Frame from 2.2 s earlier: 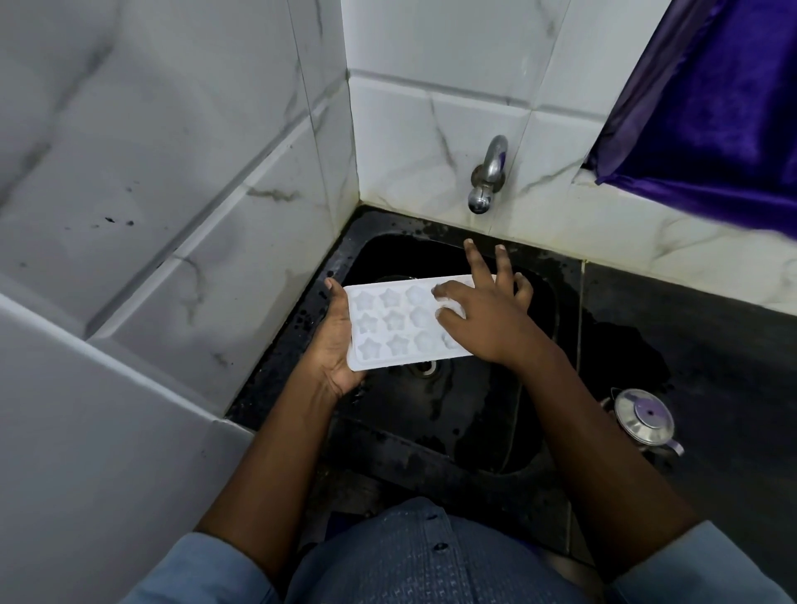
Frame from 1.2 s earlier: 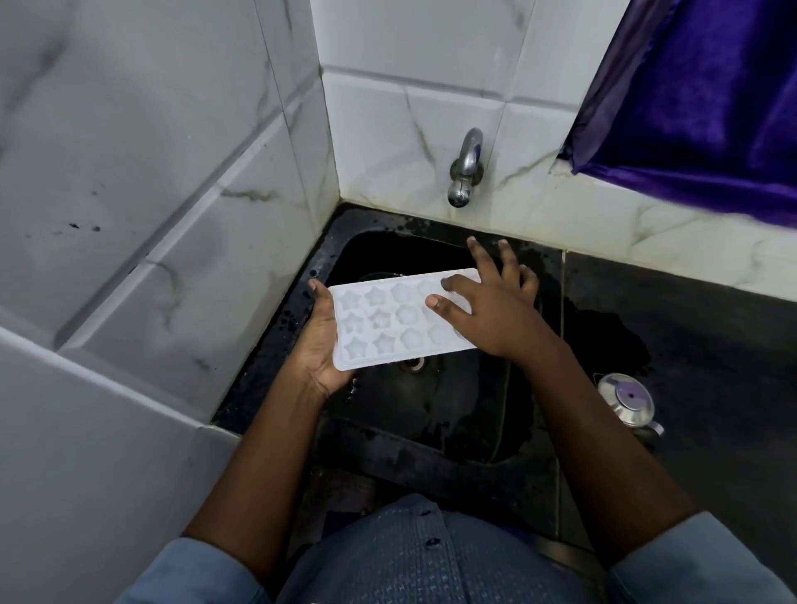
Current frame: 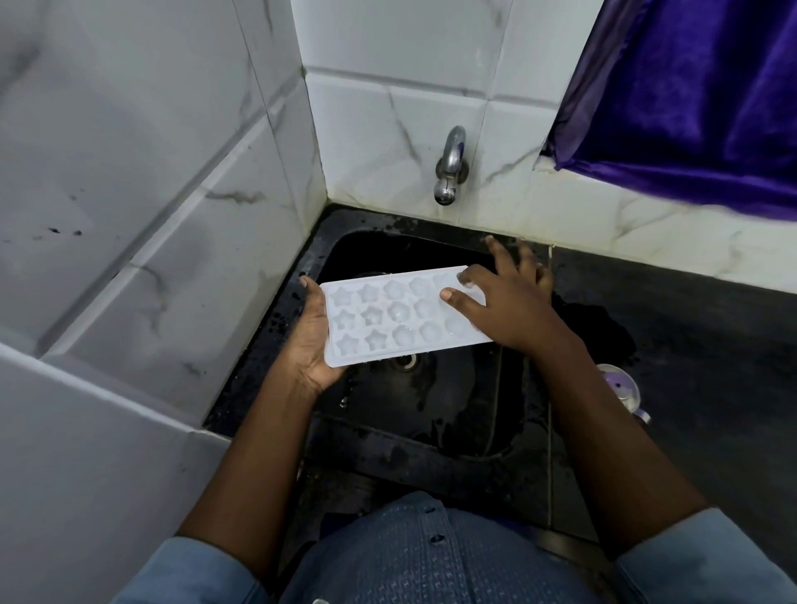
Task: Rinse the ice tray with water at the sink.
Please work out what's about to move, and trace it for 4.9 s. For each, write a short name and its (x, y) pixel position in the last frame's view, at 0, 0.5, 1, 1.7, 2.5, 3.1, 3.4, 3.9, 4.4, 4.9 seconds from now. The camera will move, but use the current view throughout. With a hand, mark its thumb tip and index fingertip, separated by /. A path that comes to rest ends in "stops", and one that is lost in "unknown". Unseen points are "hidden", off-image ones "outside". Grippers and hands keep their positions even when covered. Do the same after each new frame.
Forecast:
left hand: (309, 275)/(378, 289) (304, 273)/(370, 284) (298, 271)/(368, 281) (300, 270)/(369, 282) (311, 272)/(383, 289) (312, 273)/(382, 291) (314, 272)/(387, 293) (314, 272)/(389, 291) (315, 276)/(393, 295) (315, 277)/(392, 299)
right hand: (447, 290)/(462, 288) (447, 291)/(457, 279) (452, 301)/(461, 303) (453, 304)/(462, 304) (438, 318)/(444, 311) (434, 318)/(447, 307) (413, 330)/(422, 318) (412, 330)/(424, 317) (411, 326)/(422, 319) (385, 340)/(398, 326)

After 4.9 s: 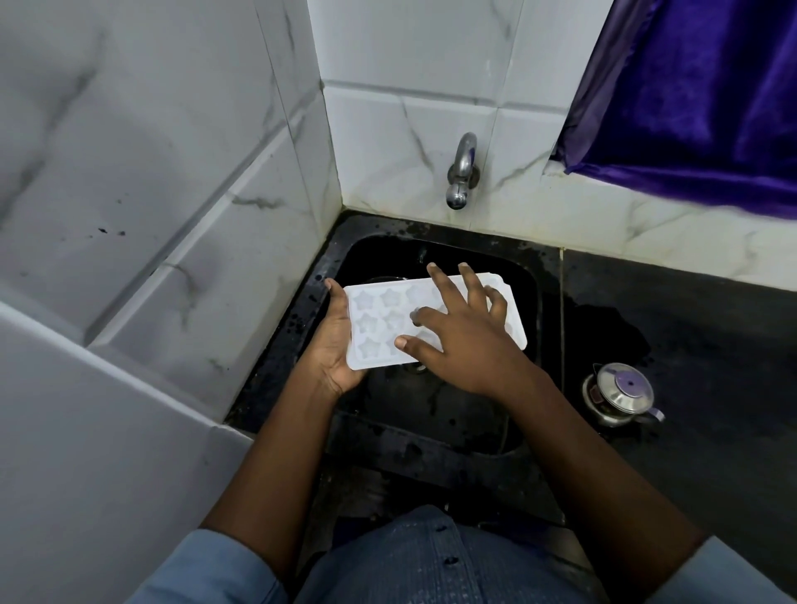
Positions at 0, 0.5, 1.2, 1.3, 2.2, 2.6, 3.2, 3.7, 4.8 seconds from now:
white ice tray: (435, 320) (432, 317) (431, 315) (431, 314) (429, 312) (428, 313) (427, 311) (422, 309) (415, 304)
left hand: (333, 276)/(406, 297) (331, 272)/(402, 294) (329, 266)/(409, 291) (330, 266)/(409, 289) (329, 267)/(406, 285) (330, 266)/(401, 288) (326, 266)/(398, 286) (328, 263)/(389, 289) (313, 263)/(383, 285)
right hand: (401, 334)/(412, 323) (400, 328)/(412, 320) (373, 333)/(385, 319) (370, 333)/(384, 318) (343, 338)/(356, 316) (336, 344)/(353, 322) (338, 344)/(353, 320) (336, 372)/(350, 345) (359, 356)/(377, 333)

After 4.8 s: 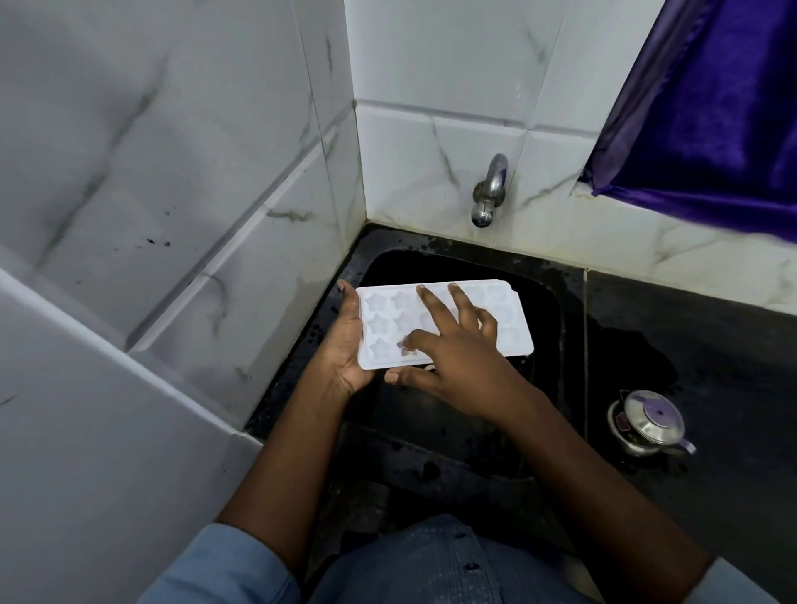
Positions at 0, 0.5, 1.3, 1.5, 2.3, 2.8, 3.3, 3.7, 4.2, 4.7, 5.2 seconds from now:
white ice tray: (442, 323) (446, 321) (433, 314) (432, 318) (438, 319) (430, 314) stops
left hand: (343, 277)/(409, 301) (346, 272)/(413, 295) (330, 268)/(402, 291) (330, 269)/(406, 293) (335, 274)/(411, 295) (323, 272)/(392, 291) (323, 272)/(389, 292) (325, 269)/(389, 289) (324, 269)/(388, 290) (325, 269)/(388, 288) (332, 269)/(396, 290)
right hand: (388, 372)/(403, 349) (386, 371)/(401, 347) (399, 364)/(417, 343) (396, 363)/(416, 346) (412, 364)/(428, 345) (423, 362)/(439, 339) (427, 357)/(441, 335) (444, 363)/(463, 338) (451, 366)/(461, 334) (468, 357)/(487, 332) (473, 353)/(493, 328)

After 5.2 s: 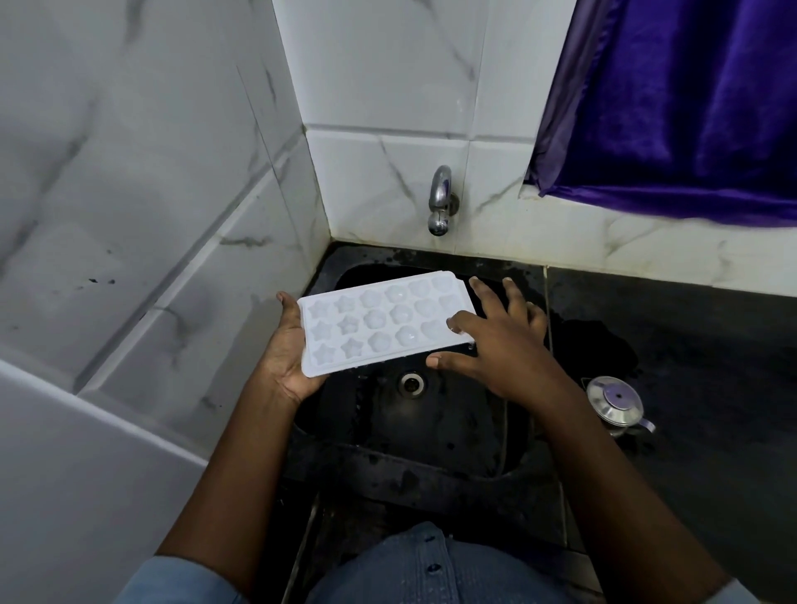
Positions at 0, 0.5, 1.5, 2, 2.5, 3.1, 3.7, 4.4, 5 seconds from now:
white ice tray: (387, 323) (403, 322) (421, 270) (421, 261) (419, 256) (420, 291) (400, 280) stops
left hand: (288, 290)/(354, 304) (303, 282)/(369, 298) (336, 229)/(384, 246) (332, 231)/(374, 242) (320, 254)/(347, 233) (340, 253)/(358, 272) (318, 261)/(367, 274) (313, 256)/(366, 273) (314, 253)/(372, 267)
right hand: (429, 357)/(449, 331) (462, 278)/(470, 292) (494, 241)/(486, 240) (513, 253)/(498, 249) (518, 271)/(503, 251) (479, 288)/(466, 278) (443, 216)/(448, 234) (432, 219)/(443, 227) (445, 223)/(452, 222)

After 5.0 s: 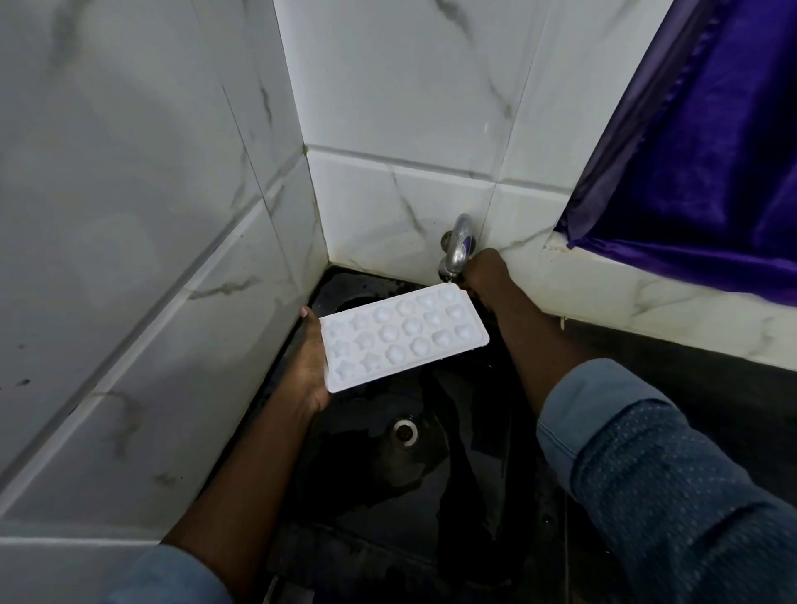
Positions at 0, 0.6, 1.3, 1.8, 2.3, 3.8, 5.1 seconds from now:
white ice tray: (402, 335) (428, 341) (493, 332) (447, 332) (388, 320) (476, 313) (431, 348)
left hand: (305, 305)/(371, 324) (340, 300)/(390, 326) (416, 315)/(438, 312) (366, 322)/(385, 318) (303, 315)/(324, 309) (407, 293)/(419, 293) (356, 328)/(366, 335)
right hand: (458, 273)/(467, 276) (490, 313)/(477, 324) (565, 321)/(552, 324) (515, 323)/(501, 327) (452, 314)/(438, 312) (535, 314)/(529, 310) (494, 346)/(487, 335)

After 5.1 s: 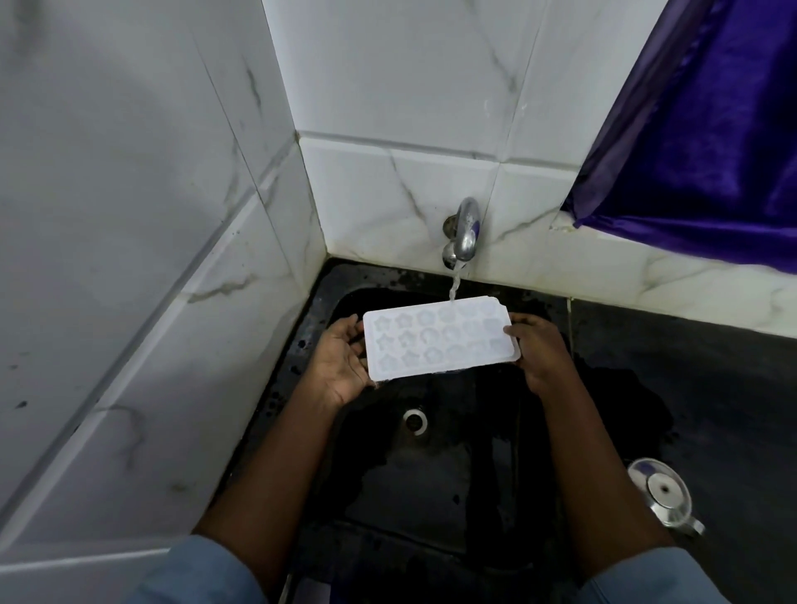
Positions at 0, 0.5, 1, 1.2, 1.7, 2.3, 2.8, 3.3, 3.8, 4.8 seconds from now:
white ice tray: (441, 338) (484, 325) (434, 319) (411, 329) (417, 381) (424, 400) (427, 399) (435, 393) (429, 395) (437, 393)
left hand: (363, 321)/(374, 328) (406, 303)/(419, 308) (347, 309)/(365, 310) (332, 327)/(355, 325) (322, 359)/(382, 364) (323, 381)/(401, 383) (321, 379)/(391, 384) (344, 375)/(397, 376) (334, 377)/(389, 382) (339, 368)/(398, 375)
right hand: (505, 332)/(497, 322) (546, 324)/(542, 313) (501, 312)/(491, 302) (477, 317)/(469, 306) (491, 362)/(474, 353) (388, 416)/(410, 366) (422, 406)/(436, 348) (356, 455)/(372, 380) (421, 398)/(449, 341) (423, 397)/(455, 338)

